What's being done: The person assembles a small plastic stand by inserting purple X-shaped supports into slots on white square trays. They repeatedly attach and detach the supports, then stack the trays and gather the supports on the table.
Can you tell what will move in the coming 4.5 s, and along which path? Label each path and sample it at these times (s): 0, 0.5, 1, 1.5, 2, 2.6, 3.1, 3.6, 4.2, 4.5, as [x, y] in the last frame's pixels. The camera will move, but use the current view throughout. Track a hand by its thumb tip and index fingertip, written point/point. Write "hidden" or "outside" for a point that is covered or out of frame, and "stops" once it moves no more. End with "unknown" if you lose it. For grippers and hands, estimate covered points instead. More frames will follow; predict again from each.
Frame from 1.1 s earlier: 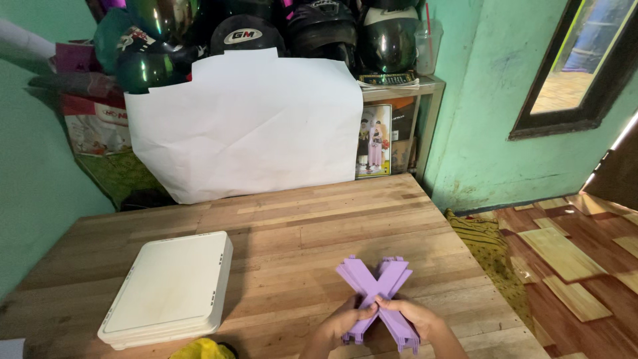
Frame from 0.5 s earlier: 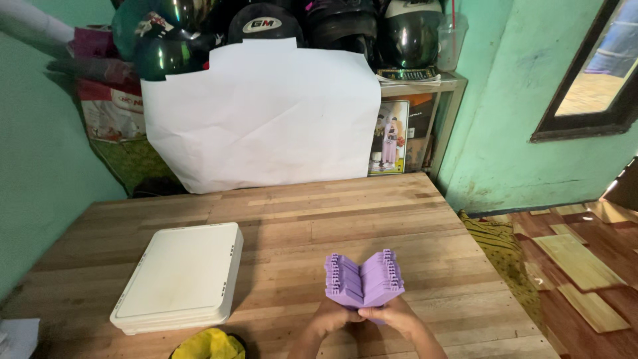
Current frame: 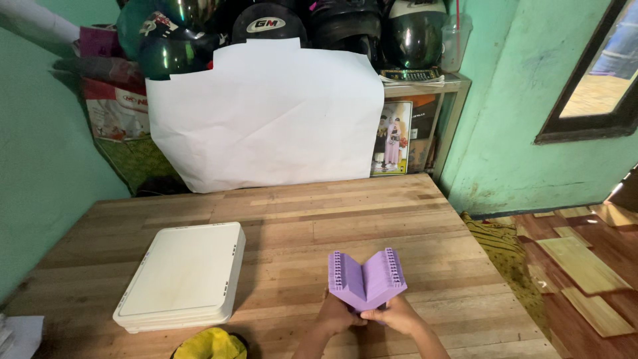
stack of purple X-shaped supports: [366, 291] [366, 293] [370, 278] [410, 261] [416, 260] [413, 259] [411, 243] [408, 240] [396, 259] [396, 259]
left hand: [365, 326]/[359, 294] [350, 337]/[335, 288] [356, 326]/[340, 281] [398, 285]/[393, 295] [404, 277]/[399, 286] [400, 313]/[366, 273] [395, 283]/[371, 260] [397, 282]/[364, 259] [351, 319]/[344, 299] [348, 329]/[342, 328]
right hand: [364, 314]/[367, 292] [372, 327]/[379, 287] [385, 325]/[389, 287] [433, 288]/[426, 289] [421, 296]/[436, 276] [419, 298]/[436, 279] [424, 281]/[432, 276] [414, 280]/[447, 264] [363, 320]/[375, 294] [356, 328]/[361, 311]

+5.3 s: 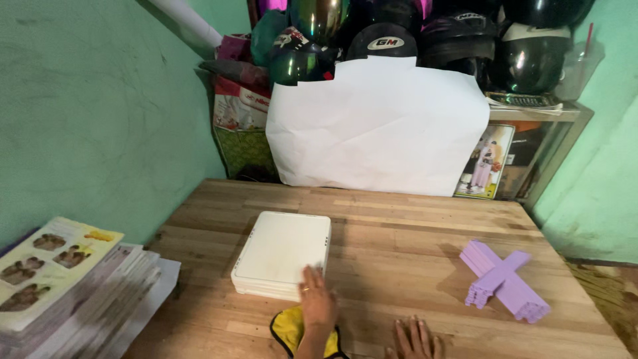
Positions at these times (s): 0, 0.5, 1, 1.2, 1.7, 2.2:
white square tray: [284, 247] [292, 256] [371, 272] [380, 279] [379, 285] [389, 277]
left hand: [333, 292]/[318, 268] [313, 308]/[321, 281] [355, 311]/[374, 297] [354, 322]/[370, 315] [342, 320]/[338, 300] [350, 313]/[336, 288]
right hand: [384, 341]/[397, 312] [378, 341]/[392, 311] [422, 322]/[431, 311] [445, 327]/[469, 311] [426, 328]/[449, 304] [430, 331]/[450, 309]

